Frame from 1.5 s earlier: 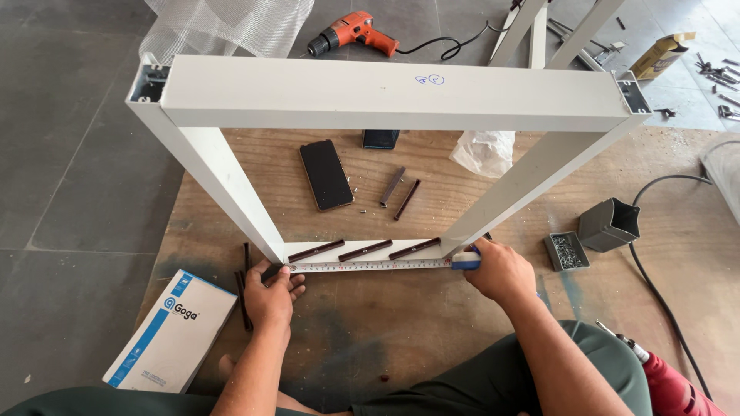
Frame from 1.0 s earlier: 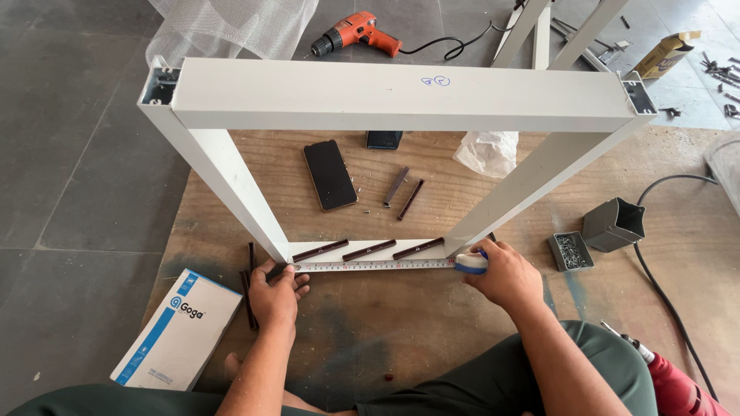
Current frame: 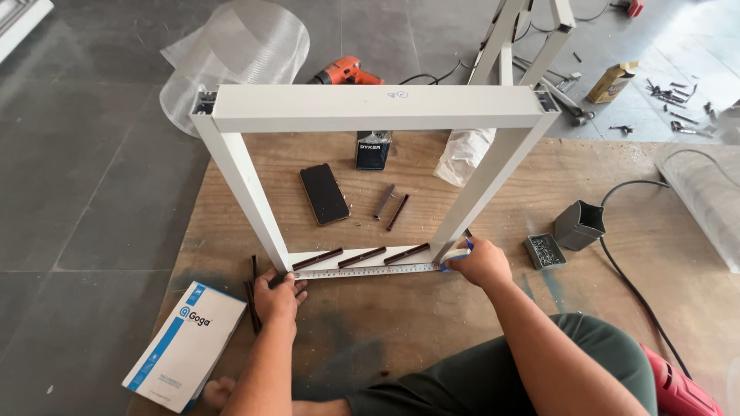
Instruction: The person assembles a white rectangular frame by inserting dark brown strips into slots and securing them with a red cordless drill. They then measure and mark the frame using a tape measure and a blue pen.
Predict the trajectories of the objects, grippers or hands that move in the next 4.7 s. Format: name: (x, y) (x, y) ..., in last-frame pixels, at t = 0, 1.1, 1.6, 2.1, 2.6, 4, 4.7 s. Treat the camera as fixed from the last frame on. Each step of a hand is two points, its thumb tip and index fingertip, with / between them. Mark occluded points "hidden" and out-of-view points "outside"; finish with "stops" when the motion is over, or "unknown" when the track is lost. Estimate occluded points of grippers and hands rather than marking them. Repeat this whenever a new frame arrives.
blue pen: (468, 243) (471, 240) (473, 242) (482, 291) (435, 272) (363, 275) (360, 285)
right hand: (447, 268)/(460, 256) (443, 266)/(457, 254) (445, 265)/(461, 255) (525, 260)/(552, 244) (406, 256)/(402, 258) (353, 276)/(355, 266) (349, 287)/(350, 275)

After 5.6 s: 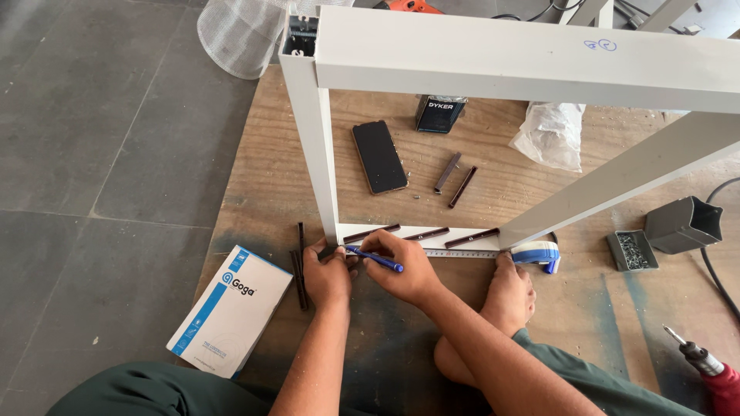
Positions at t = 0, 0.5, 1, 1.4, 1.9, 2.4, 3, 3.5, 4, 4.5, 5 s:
blue pen: (376, 259) (378, 259) (506, 261) (482, 268) (479, 269) (478, 267) (482, 268) (554, 278) (612, 271) (607, 278) (565, 259)
right hand: (370, 264)/(366, 247) (370, 264)/(368, 247) (497, 263)/(488, 253) (482, 272)/(477, 257) (477, 273)/(472, 256) (476, 272)/(470, 256) (479, 274)/(472, 258) (555, 284)/(530, 267) (596, 254)/(595, 248) (588, 265)/(589, 269) (545, 268)/(562, 253)

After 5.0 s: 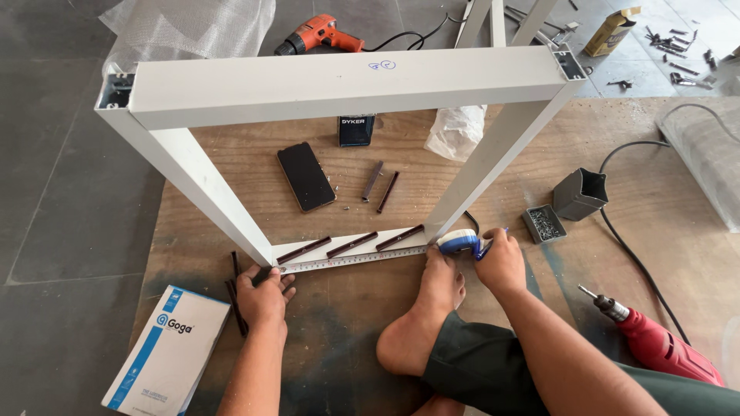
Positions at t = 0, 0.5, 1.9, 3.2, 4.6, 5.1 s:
blue pen: (490, 240) (482, 241) (502, 246) (440, 293) (435, 286) (489, 227)
blue pen cap: (478, 250) (476, 252) (496, 239) (380, 303) (401, 301) hidden
left hand: (276, 271)/(264, 265) (276, 271)/(264, 265) (282, 279)/(266, 277) (366, 291)/(372, 293) (406, 309)/(393, 280) (280, 279)/(264, 272)
right hand: (475, 252)/(487, 235) (474, 251)/(481, 235) (489, 242)/(500, 233) (433, 293)/(420, 287) (438, 269)/(427, 289) (471, 243)/(476, 234)

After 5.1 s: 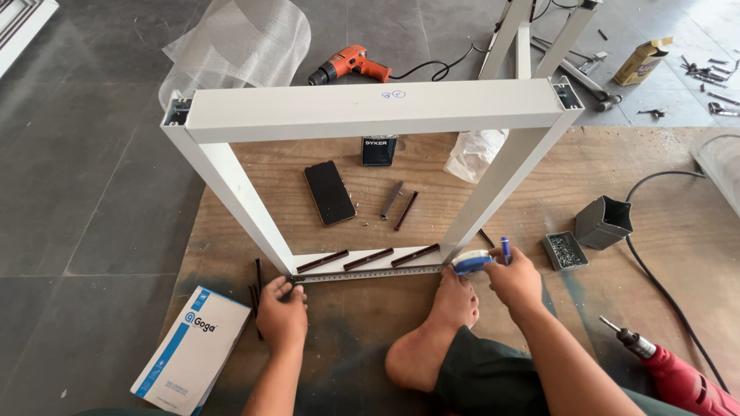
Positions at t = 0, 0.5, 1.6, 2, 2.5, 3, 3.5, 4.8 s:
white rectangular frame: (370, 181) (370, 181) (431, 165) (500, 108) (499, 158) (425, 162) (356, 155) (382, 177)
blue tape measure: (472, 262) (472, 260) (462, 271) (425, 282) (353, 281) (397, 337) (414, 333) (414, 333)
blue pen: (506, 251) (495, 259) (487, 255) hidden hidden hidden (484, 231) (481, 261)
left hand: (299, 289)/(285, 281) (295, 277)/(290, 280) (304, 192)/(293, 174) (354, 100)/(354, 65) (429, 114)/(433, 94) (384, 85)/(392, 49) (495, 189)/(494, 172) (293, 253)/(270, 217)
right hand: (487, 266)/(493, 257) (478, 276)/(490, 252) (469, 281)/(476, 265) (431, 295)/(440, 271) (328, 293)/(337, 264) (405, 349)/(404, 318) (452, 236)/(467, 217) (463, 268)/(490, 237)

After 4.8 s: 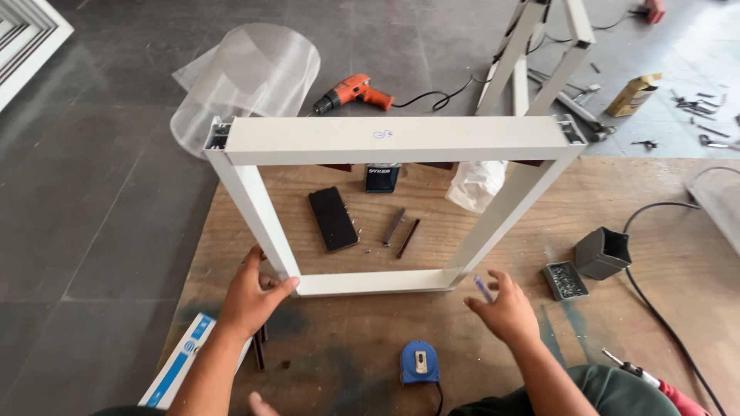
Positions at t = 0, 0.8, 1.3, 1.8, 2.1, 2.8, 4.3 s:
white rectangular frame: (387, 206) (390, 226) (376, 217) (376, 217) (376, 217) (355, 216) (381, 211)
blue pen: (484, 290) (497, 318) (497, 318) (497, 318) (497, 318) (497, 318) hidden
dark brown strip: (408, 238) (411, 230) (385, 321) (371, 298) (396, 323) (413, 279) (411, 281)
left hand: (297, 281)/(275, 244) (305, 294)/(262, 256) (369, 344)/(369, 333) (341, 308)/(350, 294) (363, 325)/(374, 308) (396, 279)/(398, 271) (394, 281)/(391, 271)
right hand: (467, 297)/(493, 266) (407, 245)/(423, 233) (379, 322)/(386, 319) (397, 291)/(390, 291) (427, 316)/(422, 317) (458, 295)/(461, 265) (449, 300)/(449, 274)

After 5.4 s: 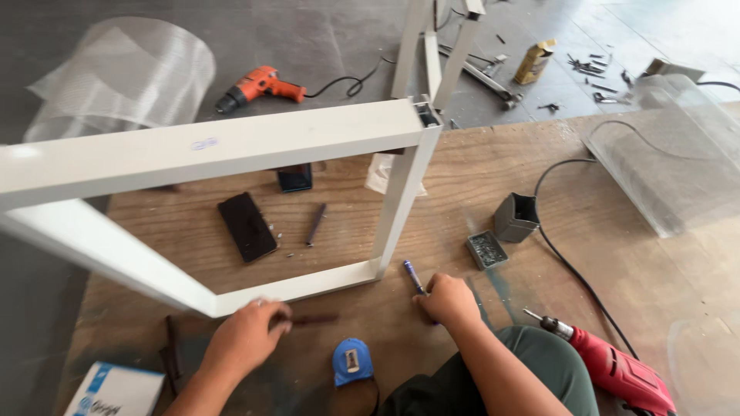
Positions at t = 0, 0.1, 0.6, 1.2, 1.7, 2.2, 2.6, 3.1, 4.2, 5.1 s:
white rectangular frame: (249, 214) (249, 214) (249, 214) (249, 214) (249, 214) (249, 214) (249, 214) (249, 214) (282, 243) (285, 242)
blue tape measure: (351, 361) (351, 361) (330, 356) (305, 351) (266, 359) (171, 343) (174, 335) (170, 329) (185, 352) (195, 371)
blue pen: (417, 285) (414, 289) (426, 302) (342, 349) (376, 327) (390, 319) (372, 316) (358, 307) (373, 223) (420, 243)
dark brown strip: (310, 319) (284, 356) (257, 395) stops
left hand: (287, 327)/(282, 317) (263, 362)/(259, 344) (390, 356)/(342, 344) (324, 373)/(314, 333) (285, 371)/(270, 355) (178, 344)/(183, 339) (180, 335)/(182, 332) (180, 329)/(175, 326) (204, 357)/(198, 355) (210, 373)/(203, 371)
right hand: (419, 301)/(433, 291) (419, 298)/(427, 293) (419, 294)/(421, 300) (318, 343)/(317, 345) (361, 303)/(365, 315) (393, 293)/(385, 298) (381, 318)/(379, 325) (366, 314)/(373, 308) (369, 236)/(378, 227) (431, 223)/(416, 245)

